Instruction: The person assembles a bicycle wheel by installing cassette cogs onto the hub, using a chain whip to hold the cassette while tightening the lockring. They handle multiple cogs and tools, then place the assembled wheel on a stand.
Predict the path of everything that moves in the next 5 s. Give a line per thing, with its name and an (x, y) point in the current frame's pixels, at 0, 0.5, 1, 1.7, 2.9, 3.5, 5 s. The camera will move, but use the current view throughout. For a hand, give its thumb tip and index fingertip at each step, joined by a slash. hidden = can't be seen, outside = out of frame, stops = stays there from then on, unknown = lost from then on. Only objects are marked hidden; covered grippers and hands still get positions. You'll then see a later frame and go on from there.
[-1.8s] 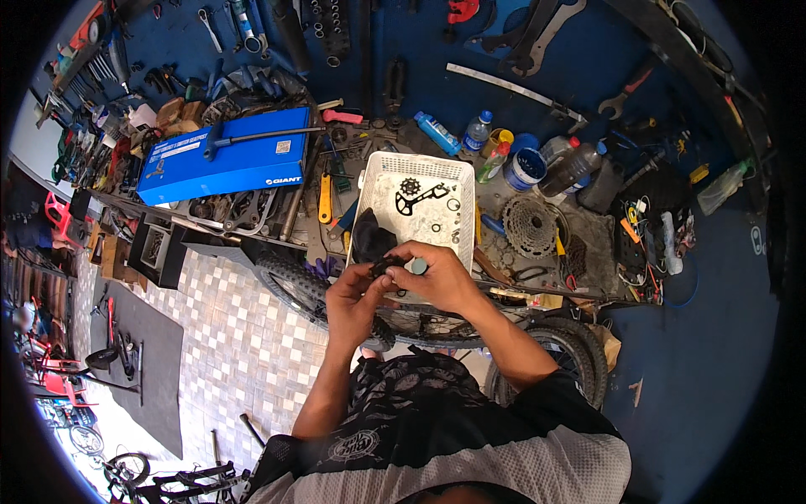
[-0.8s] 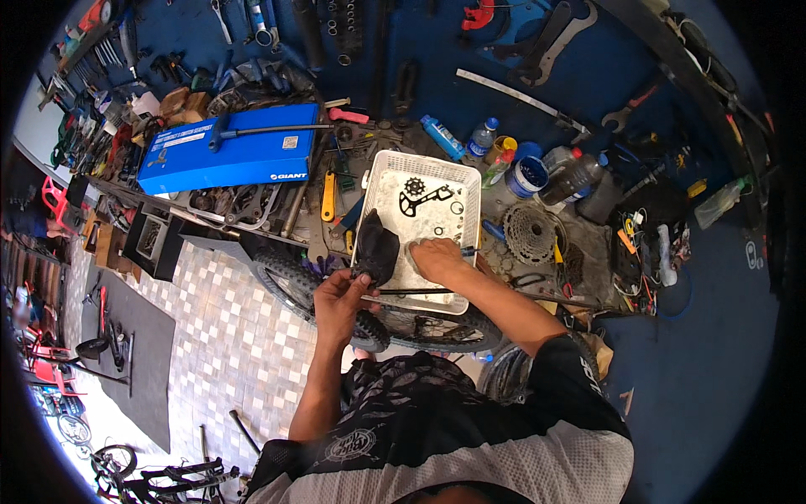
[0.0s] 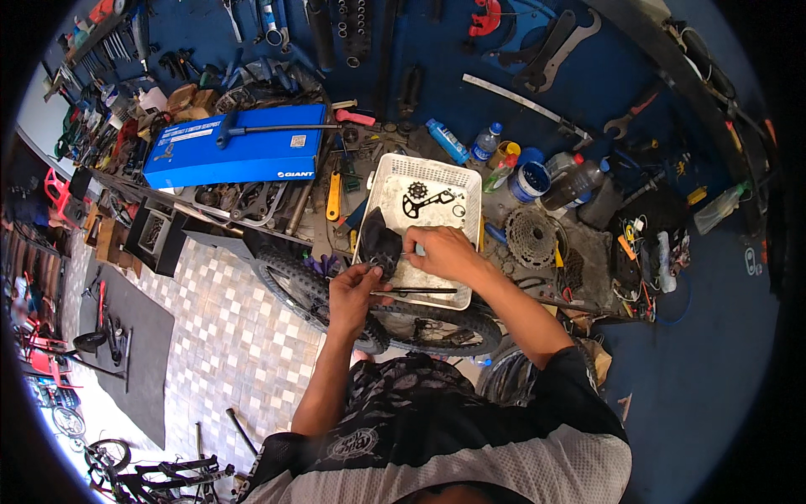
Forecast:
black toothed derailleur pulley: (417, 190) (417, 190) (417, 190) (417, 190) (403, 193) (430, 234) (358, 257)
blue grease syringe: (464, 250) (462, 247) (421, 250) (425, 278) (430, 184) (526, 228) hidden
left hand: (377, 269)/(379, 272) (381, 263)/(384, 264) (375, 263)/(378, 260) (379, 265)/(382, 260) (372, 228)/(372, 239) (416, 241)/(406, 249) (351, 263)/(349, 273)
right hand: (416, 257)/(415, 251) (399, 271)/(403, 262) (400, 264)/(394, 241) (394, 310)/(386, 247) (410, 198)/(415, 192) (555, 186)/(537, 160) (418, 196)/(401, 172)

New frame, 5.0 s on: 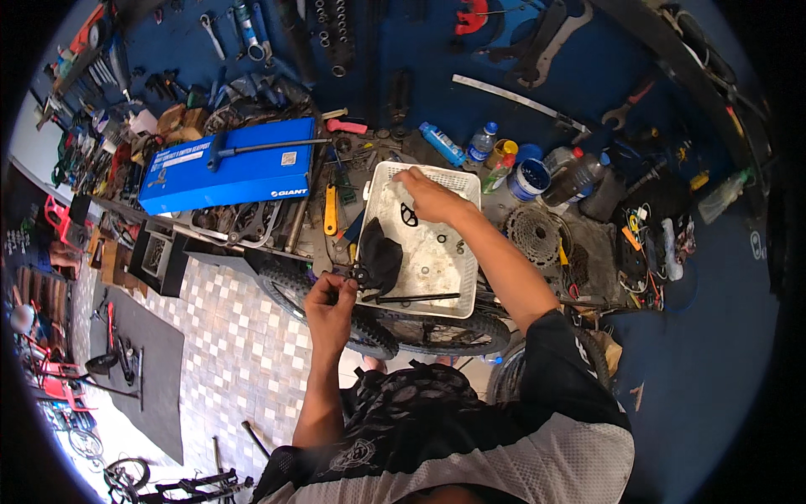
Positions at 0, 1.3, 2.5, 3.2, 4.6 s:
black toothed derailleur pulley: (358, 275) (384, 268) (403, 275) (390, 265) (398, 252)
left hand: (351, 280)/(350, 290) (377, 273)/(375, 280) (394, 279)/(393, 279) (383, 268)/(382, 274) (392, 261)/(393, 265)
right hand: (416, 204)/(396, 180) (420, 271)/(418, 261) (413, 287)/(404, 278) (464, 234)/(463, 227) (412, 268)/(407, 255)

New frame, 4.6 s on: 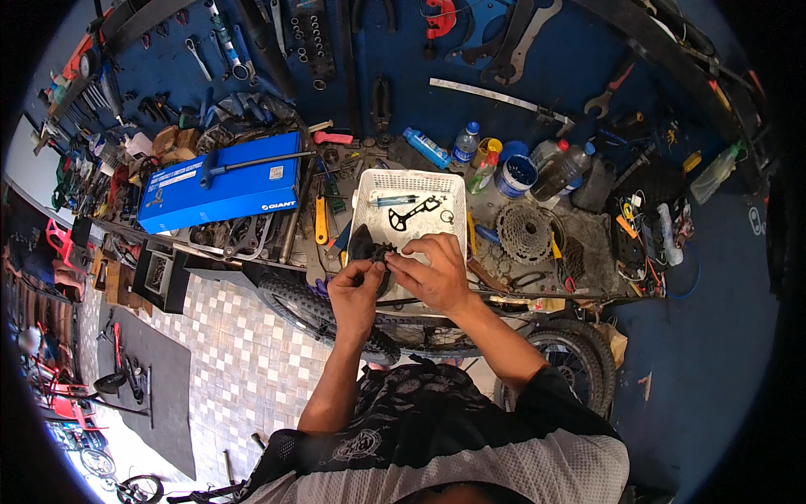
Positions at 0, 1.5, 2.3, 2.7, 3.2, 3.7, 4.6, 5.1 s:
black toothed derailleur pulley: (383, 256) (369, 275) (374, 287) (370, 288) (361, 294) (357, 290) (366, 278) (393, 259)
left hand: (379, 265)/(381, 269) (363, 277)/(364, 280) (374, 292)/(371, 295) (369, 290)/(367, 292) (358, 295)/(358, 295) (354, 289)/(354, 293) (338, 258)/(351, 254) (350, 254)/(346, 253)
right hand: (398, 271)/(391, 258) (441, 251)/(442, 248) (382, 294)/(385, 284) (383, 281)/(383, 280) (440, 200)/(441, 201) (439, 199)/(438, 197) (359, 291)/(365, 270) (394, 263)/(396, 261)

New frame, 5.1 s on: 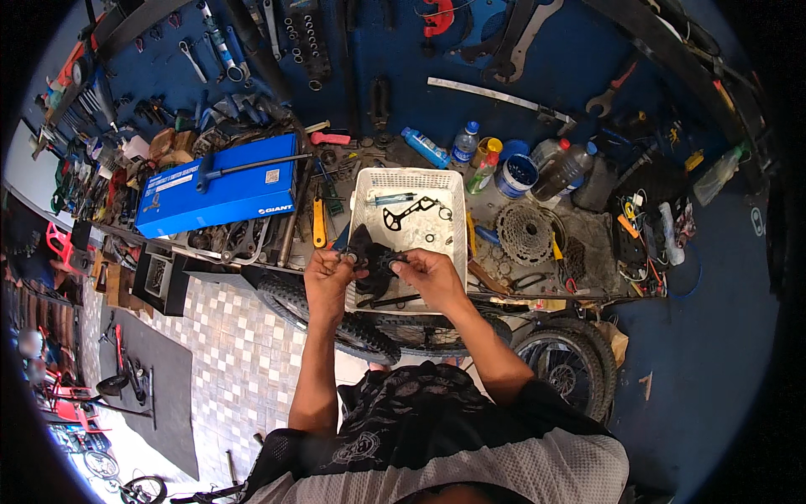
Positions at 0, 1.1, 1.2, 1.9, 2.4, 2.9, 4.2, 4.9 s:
black toothed derailleur pulley: (392, 262) (391, 272) (391, 274) (389, 273) (388, 277) (366, 263) (353, 226) (357, 235)
black derailleur cage plate: (407, 212) (407, 212) (407, 212) (407, 212) (403, 214) (412, 222) (388, 247) (390, 250)
left hand: (348, 258)/(343, 257) (391, 276)/(386, 274) (388, 278)/(384, 277) (388, 276)/(383, 274) (386, 279)/(381, 276) (371, 271)/(364, 260) (354, 230)/(347, 231) (358, 243)/(354, 246)
right hand: (393, 267)/(394, 264) (433, 210)/(432, 208) (440, 198)/(439, 197) (439, 204)/(438, 202) (424, 212)/(424, 209) (421, 232)/(421, 239) (426, 255)/(420, 253) (416, 249)/(423, 245)

